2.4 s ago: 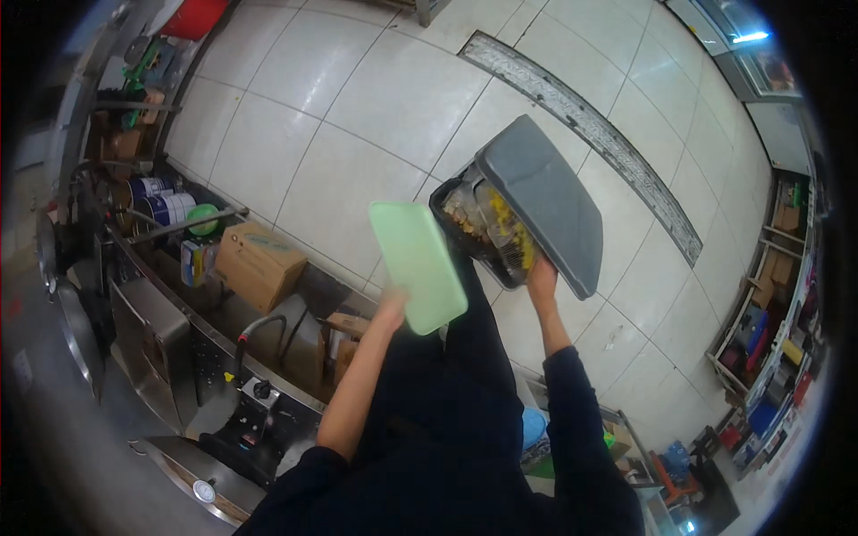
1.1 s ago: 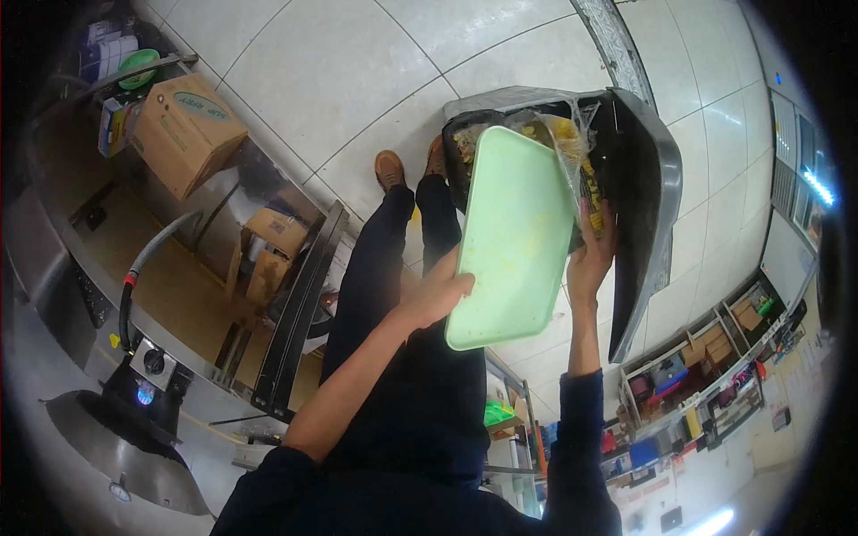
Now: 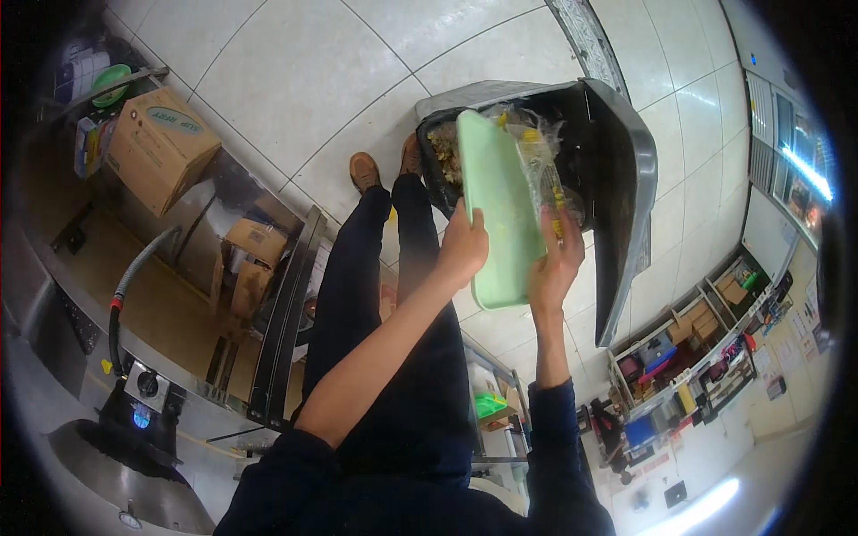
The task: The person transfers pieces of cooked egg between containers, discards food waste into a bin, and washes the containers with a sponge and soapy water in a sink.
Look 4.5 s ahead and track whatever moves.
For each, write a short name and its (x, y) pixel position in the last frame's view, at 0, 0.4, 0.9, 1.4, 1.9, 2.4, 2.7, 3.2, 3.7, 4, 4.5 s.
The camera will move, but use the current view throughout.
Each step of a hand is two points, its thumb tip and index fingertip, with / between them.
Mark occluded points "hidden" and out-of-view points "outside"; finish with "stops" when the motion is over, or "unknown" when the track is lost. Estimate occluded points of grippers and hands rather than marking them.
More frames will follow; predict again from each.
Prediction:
light green plastic tray: (501, 212) (457, 245) (441, 235) (499, 238) (516, 224) (520, 231) (500, 244) (508, 199) (502, 202) (496, 214) (529, 205)
rectangular wire mesh basket: (543, 181) (575, 187) (537, 201) (560, 188) (566, 174) (585, 170) (585, 172) (569, 188) (572, 195) (583, 203) (598, 204)
gray trash bin lid: (623, 201) (628, 200) (628, 200) (630, 195) (629, 187) (639, 183) (642, 185) (632, 188) (632, 187) (638, 192) (632, 187)
clear plastic wrap: (539, 154) (591, 158) (547, 165) (579, 138) (578, 132) (615, 142) (629, 148) (604, 155) (617, 171) (628, 184) hidden
left hand: (479, 212)/(475, 200) (428, 253)/(426, 237) (417, 252)/(413, 233) (463, 252)/(463, 228) (485, 231)/(487, 208) (496, 237)/(495, 215) (475, 258)/(474, 236) (482, 211)/(477, 192) (479, 219)/(478, 202) (463, 233)/(460, 208) (493, 212)/(491, 189)
right hand: (558, 258)/(549, 211) (586, 263)/(587, 218) (569, 268)/(558, 220) (592, 248)/(592, 205) (587, 241)/(579, 189) (602, 246)/(606, 200) (608, 248)/(620, 211) (593, 258)/(597, 213) (595, 266)/(609, 226) (600, 268)/(614, 231) (594, 265)/(606, 230)

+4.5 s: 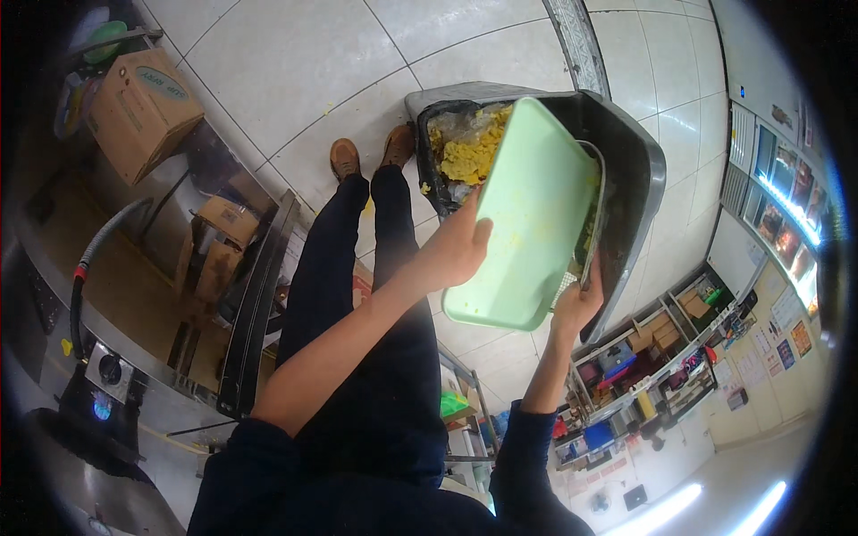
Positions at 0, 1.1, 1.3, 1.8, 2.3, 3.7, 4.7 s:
light green plastic tray: (526, 217) (488, 236) (500, 236) (505, 223) (450, 230) (411, 327) (116, 133)
rectangular wire mesh basket: (589, 221) (563, 225) (563, 216) (564, 210) (571, 217) (412, 341) (101, 175)
gray trash bin lid: (627, 208) (627, 212) (619, 206) (621, 207) (614, 209) (540, 185) (540, 185)
clear plastic wrap: hidden (608, 196) (601, 186) (582, 182) (603, 190) (562, 425) (481, 382)
left hand: (487, 222)/(485, 196) (454, 243)/(445, 226) (472, 238)/(465, 220) (464, 231)/(461, 208) (417, 246)/(417, 216) (335, 372)/(369, 335) (84, 259)/(119, 199)
right hand: (579, 282)/(594, 248) (576, 288)/(591, 247) (572, 283)/(588, 242) (566, 283)/(577, 238) (571, 287)/(584, 244) (559, 440)/(558, 429) (522, 412)/(525, 399)

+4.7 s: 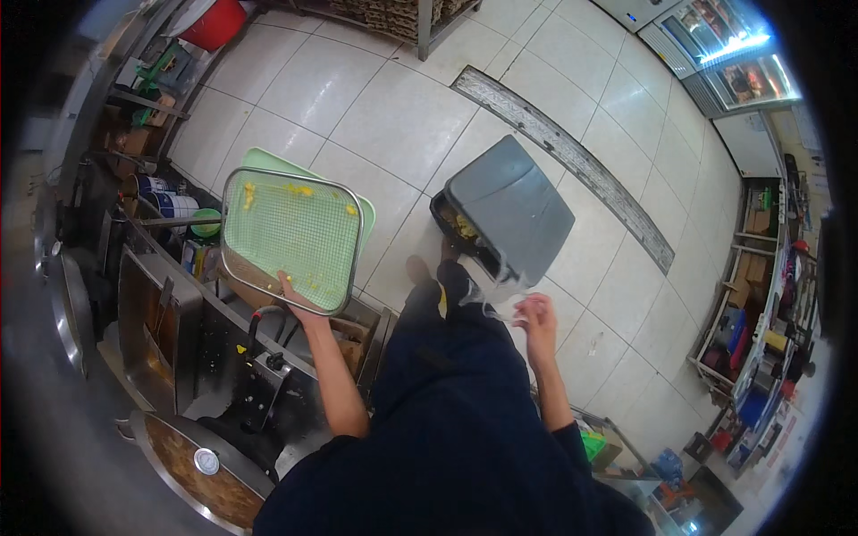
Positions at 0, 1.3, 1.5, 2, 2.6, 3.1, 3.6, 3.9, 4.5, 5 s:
light green plastic tray: (298, 225) (472, 186) (599, 176) (653, 76) outside outside outside outside outside outside
rectangular wire mesh basket: (291, 241) (464, 199) (592, 183) (678, 81) outside outside outside outside outside hidden
small piece of cooked egg: (467, 229) (467, 229) (467, 229) (467, 229) outside outside outside outside outside hidden
left hand: (282, 273)/(296, 256) (427, 223)/(438, 207) (567, 188)/(571, 177) (640, 80)/(634, 85) outside outside outside outside outside unknown
right hand: (533, 300)/(534, 295) (572, 372)/(567, 369) (675, 299)/(673, 292) (707, 134)/(707, 118) outside outside unknown

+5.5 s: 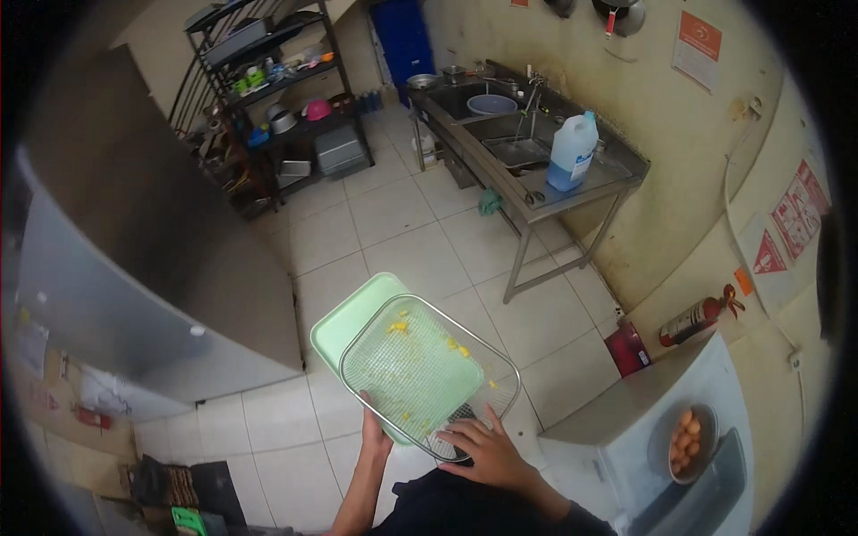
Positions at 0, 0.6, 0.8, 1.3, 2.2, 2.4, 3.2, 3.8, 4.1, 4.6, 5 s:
light green plastic tray: (395, 355) (397, 158) (415, 121) (489, 114) (529, 146) (527, 148) (526, 133) stops
rectangular wire mesh basket: (428, 378) (406, 158) (424, 126) (509, 103) (525, 132) stops
green sponge: hidden hidden hidden (458, 70) (458, 70) (458, 70) (458, 70) (461, 70) (444, 78) (509, 113) (519, 156)
left hand: (364, 392)/(386, 383) (374, 174)/(385, 181) (394, 136)/(406, 143) (481, 123)/(483, 130) (520, 148)/(518, 157) (531, 151)/(530, 156) (540, 141)/(543, 145) (468, 75)/(465, 71) (447, 83)/(443, 81) (505, 111)/(511, 113) (511, 151)/(505, 158)
right hand: (445, 463)/(442, 432) (397, 184)/(397, 168) (413, 145)/(414, 132) (493, 122)/(496, 123) (529, 150)/(527, 155) (536, 171)/(541, 176) (553, 94)/(556, 100) (537, 97)/(545, 94) (518, 113)/(526, 111) (513, 117)/(512, 122) (524, 156)/(526, 163)

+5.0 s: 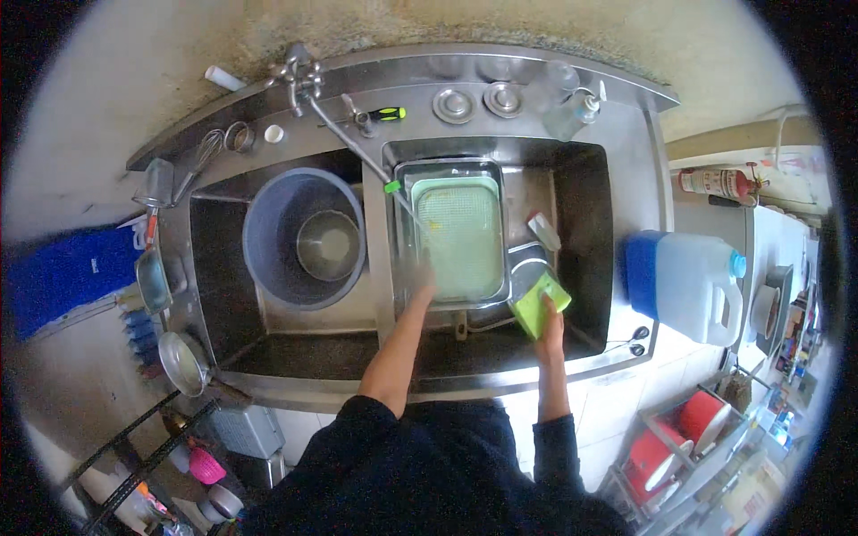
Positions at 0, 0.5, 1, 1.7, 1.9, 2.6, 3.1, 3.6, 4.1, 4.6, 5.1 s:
rectangular wire mesh basket: (460, 244) (466, 240) (480, 229) (500, 246) (519, 267) (514, 273) (513, 269) (506, 262) (496, 277) (504, 293) (515, 299)
green sponge: (540, 304) (531, 305) (552, 302) (498, 241) (528, 226) (531, 237) (510, 274) (495, 277) (500, 270) (499, 280) (527, 251)
left hand: (423, 246)/(413, 250) (438, 268)/(428, 276) (442, 233)/(459, 231) (485, 255)/(493, 244) (506, 273)/(510, 258) (495, 281)/(495, 279) (485, 276)/(475, 283) (479, 285)/(472, 271) (492, 226)/(492, 223) (483, 269)/(488, 273) (499, 272)/(498, 274)
right hand: (542, 293)/(539, 285) (533, 300)/(537, 290) (551, 301)/(568, 286) (502, 268)/(501, 242) (527, 242)/(529, 221) (523, 246)/(535, 237) (506, 282)/(523, 270) (503, 288)/(513, 274) (502, 278)/(507, 267) (499, 286)/(503, 276) (524, 258)/(530, 255)

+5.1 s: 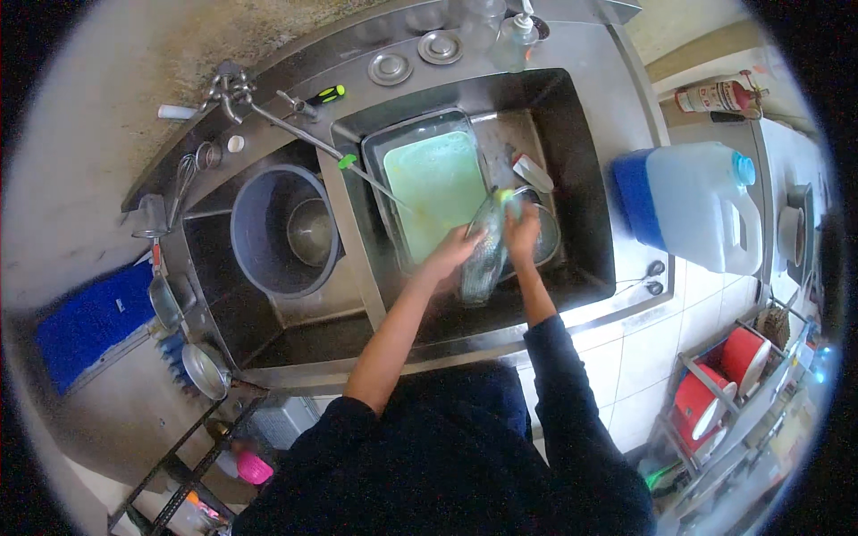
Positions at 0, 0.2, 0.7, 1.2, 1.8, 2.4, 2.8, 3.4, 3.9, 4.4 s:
rectangular wire mesh basket: (485, 249) (475, 254) (471, 250) (470, 253) (478, 252) (446, 218) (355, 292) (361, 309) (381, 342) (385, 309)
green sponge: (507, 200) (481, 231) (461, 261) (486, 224) (531, 215) (506, 187) (358, 246) (361, 248) (348, 269) (363, 341)
left hand: (479, 226)/(482, 229) (471, 231)/(474, 243) (462, 226)/(465, 231) (475, 215)/(478, 223) (460, 226)/(464, 232) (369, 236)/(398, 227) (328, 328)/(342, 307) (334, 329)/(344, 316) (339, 298)/(359, 292) (295, 268)/(321, 249)
right hand: (506, 207)/(513, 203) (490, 233)/(496, 225) (470, 263)/(474, 252) (485, 239)/(494, 223) (531, 217)/(534, 214) (497, 206)/(506, 191) (361, 261)/(362, 245) (365, 258)/(364, 246) (354, 277)/(351, 264) (363, 351)/(354, 338)

